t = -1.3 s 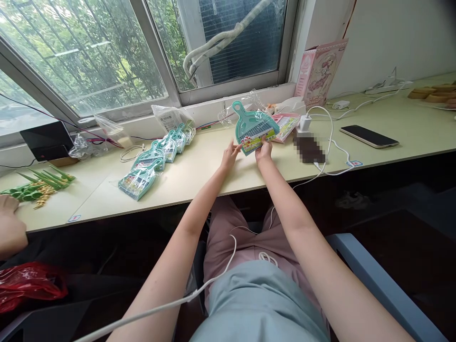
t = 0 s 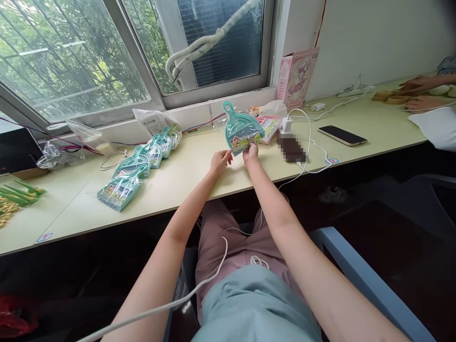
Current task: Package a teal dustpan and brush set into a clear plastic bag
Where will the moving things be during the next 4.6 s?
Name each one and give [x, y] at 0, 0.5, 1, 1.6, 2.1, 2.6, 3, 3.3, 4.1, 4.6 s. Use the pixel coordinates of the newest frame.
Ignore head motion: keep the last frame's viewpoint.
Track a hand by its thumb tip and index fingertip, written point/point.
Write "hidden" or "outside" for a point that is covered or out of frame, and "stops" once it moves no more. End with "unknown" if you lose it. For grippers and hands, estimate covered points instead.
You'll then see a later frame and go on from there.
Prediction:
teal dustpan and brush set in clear bag: [238, 132] [233, 134] [235, 136] [235, 136] [237, 136] [234, 132] [238, 131] [218, 142] [198, 167] [208, 140]
left hand: [231, 151]/[232, 161] [229, 152]/[226, 149] [230, 154]/[226, 149] [231, 155]/[226, 149] [236, 155]/[232, 150] [217, 142]/[239, 149] [222, 145]/[238, 145] [205, 140]/[224, 140] unknown

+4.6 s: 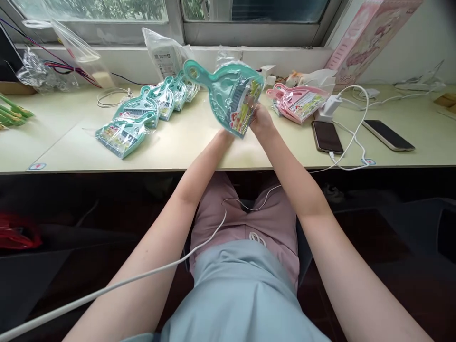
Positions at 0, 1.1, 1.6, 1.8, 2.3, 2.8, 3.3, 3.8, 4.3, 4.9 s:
teal dustpan and brush set in clear bag: [234, 96] [258, 102] [259, 100] [259, 98] [257, 95] [230, 99] [240, 100] [255, 109] [259, 113] [260, 116]
right hand: [250, 93]/[246, 94] [267, 105]/[266, 105] [266, 104]/[264, 108] [267, 101]/[264, 106] [268, 94]/[261, 99] [250, 107]/[248, 107] [289, 117]/[291, 97] [282, 115]/[279, 102] [290, 108]/[286, 108] [286, 110]/[283, 113]

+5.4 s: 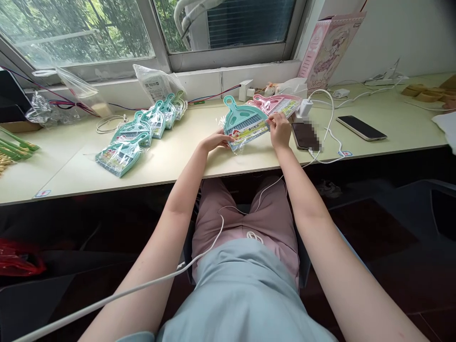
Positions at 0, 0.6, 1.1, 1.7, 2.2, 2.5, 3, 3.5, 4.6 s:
left hand: [235, 141]/[235, 135] [233, 141]/[233, 133] [234, 144]/[233, 134] [244, 146]/[242, 119] unknown
right hand: [267, 118]/[266, 119] [263, 121]/[263, 119] [257, 125]/[262, 131] [264, 118]/[265, 124] [265, 117]/[265, 123] [262, 118]/[263, 121] [253, 126]/[261, 120] [254, 127]/[259, 121] [260, 121]/[260, 121]

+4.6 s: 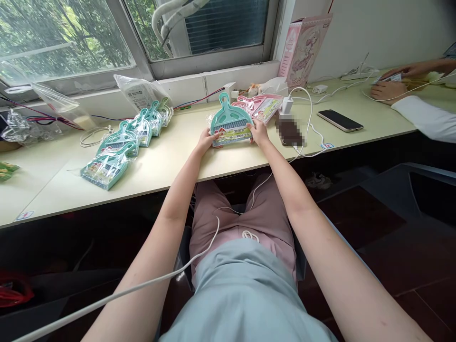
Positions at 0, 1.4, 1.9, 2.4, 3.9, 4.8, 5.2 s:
teal dustpan and brush set in clear bag: [230, 124] [217, 117] [260, 88] [259, 100] stops
left hand: [221, 134]/[218, 130] [209, 126]/[210, 126] [217, 131]/[217, 132] [216, 132]/[217, 132] [223, 121]/[218, 119] stops
right hand: [244, 122]/[245, 122] [219, 125]/[222, 130] [265, 102]/[271, 106] [259, 109]/[263, 100] [302, 140]/[297, 139] [303, 139]/[296, 137] [305, 135]/[300, 139]

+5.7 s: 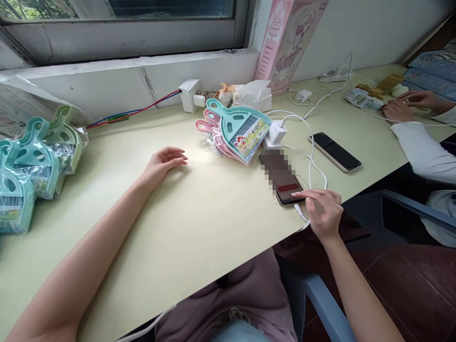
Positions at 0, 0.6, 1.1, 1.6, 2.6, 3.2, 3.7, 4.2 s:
right hand: [306, 197]/[295, 197] [305, 198]/[296, 200] [296, 193]/[290, 181] [293, 176]/[287, 162] [300, 176]/[287, 163] [317, 177]/[280, 167] [274, 164]/[266, 155] unknown

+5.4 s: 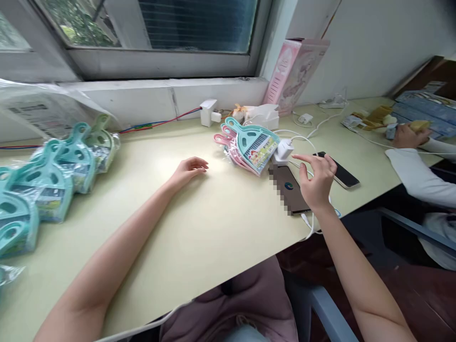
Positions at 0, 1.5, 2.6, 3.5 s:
teal dustpan and brush set in clear bag: [10, 243] outside hidden [185, 172]
left hand: [209, 170]/[208, 165] outside unknown
right hand: [304, 164]/[294, 157] [190, 180]/[183, 177] [189, 179]/[182, 176] [172, 195]/[171, 192]

